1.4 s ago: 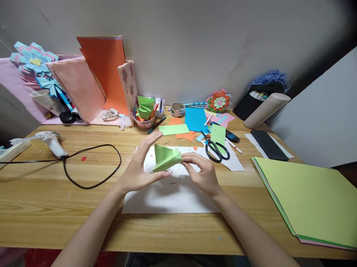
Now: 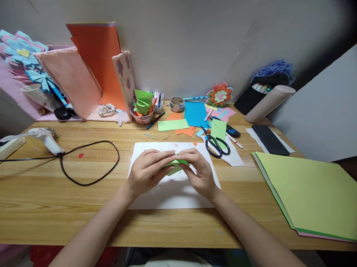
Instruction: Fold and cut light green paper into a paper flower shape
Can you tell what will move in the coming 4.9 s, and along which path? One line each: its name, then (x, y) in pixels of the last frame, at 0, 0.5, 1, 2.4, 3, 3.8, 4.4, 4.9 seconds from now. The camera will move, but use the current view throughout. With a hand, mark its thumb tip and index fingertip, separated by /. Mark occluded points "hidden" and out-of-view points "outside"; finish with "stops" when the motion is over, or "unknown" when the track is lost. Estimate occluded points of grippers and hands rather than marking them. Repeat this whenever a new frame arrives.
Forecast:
folded light green paper: (175, 165) (170, 165) (169, 176) (175, 183) (171, 172) (168, 173) (167, 169) (170, 170)
left hand: (170, 167)/(179, 159) (159, 157)/(168, 151) (163, 161)/(171, 161) (169, 168)/(174, 171) (170, 160)/(167, 157) (169, 158)/(167, 157) (174, 166)/(170, 158) (175, 165)/(169, 160)
right hand: (182, 165)/(177, 158) (185, 162)/(176, 154) (180, 165)/(173, 158) (180, 166)/(178, 171) (180, 162)/(179, 162) stops

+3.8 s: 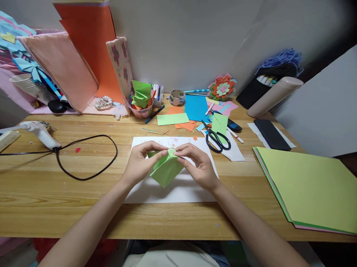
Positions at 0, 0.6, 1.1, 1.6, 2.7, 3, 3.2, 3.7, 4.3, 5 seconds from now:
folded light green paper: (167, 168) (166, 164) (169, 165) (170, 166) (162, 168) (161, 166) (160, 165) (161, 165) (164, 159) (161, 157)
left hand: (168, 153)/(166, 152) (173, 161)/(170, 153) (174, 160)/(168, 155) (173, 162)/(169, 148) (167, 157)/(171, 152) (169, 157)/(174, 154) (168, 155)/(171, 153) (168, 158)/(172, 153) (159, 159)/(170, 149) (169, 162)/(168, 155)

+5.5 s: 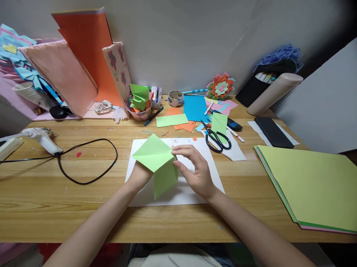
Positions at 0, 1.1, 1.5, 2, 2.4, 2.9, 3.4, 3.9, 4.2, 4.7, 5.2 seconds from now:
folded light green paper: (158, 159) (166, 163) (168, 159) (169, 161) (167, 161) (166, 159) (166, 160) (164, 159) (164, 159) (164, 159) (167, 157)
left hand: (166, 160)/(164, 151) (165, 149)/(172, 150) (167, 150)/(173, 148) (166, 151)/(174, 150) (166, 151)/(172, 148) (166, 151)/(169, 146) (167, 152)/(172, 149) (167, 153)/(171, 149) (167, 153)/(172, 147) (168, 155)/(172, 153) (162, 146)/(168, 146)
right hand: (177, 162)/(173, 154) (180, 159)/(179, 158) (182, 160)/(181, 160) (180, 162)/(181, 160) (181, 160)/(177, 156) (181, 160)/(176, 159) (177, 164)/(183, 150) (179, 163)/(181, 161) (179, 164)/(180, 159) (180, 160)/(178, 159) (180, 156)/(179, 156)

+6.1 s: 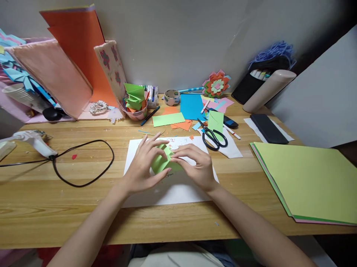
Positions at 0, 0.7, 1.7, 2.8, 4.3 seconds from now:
left hand: (169, 169)/(168, 160) (162, 163)/(166, 161) (162, 160)/(167, 153) (160, 156)/(163, 158) (165, 161)/(164, 156)

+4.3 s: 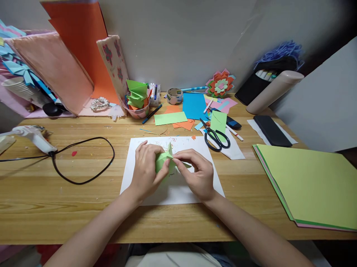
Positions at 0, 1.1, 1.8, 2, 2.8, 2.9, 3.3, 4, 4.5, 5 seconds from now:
right hand: (176, 162)/(173, 159) (177, 158)/(173, 158) (176, 161)/(171, 161) (176, 161)/(172, 160) (176, 162)/(173, 163) (175, 162)/(173, 162) (177, 161)/(170, 160) (182, 157)/(176, 159) (176, 164)/(176, 160) (178, 163)/(176, 161)

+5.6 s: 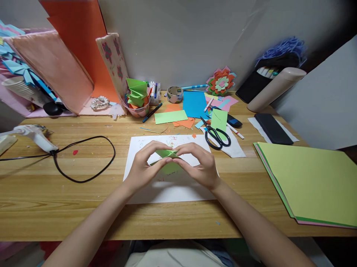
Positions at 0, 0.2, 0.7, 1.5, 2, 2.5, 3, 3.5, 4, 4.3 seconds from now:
folded light green paper: (170, 160) (169, 162) (169, 167) (166, 168) (168, 163) stops
left hand: (170, 159)/(173, 150) (170, 155)/(173, 149) (169, 154)/(171, 152) (171, 156)/(170, 155) (173, 160)/(173, 152) (172, 158)/(173, 152) (171, 158)/(170, 150) (170, 158)/(165, 152) stops

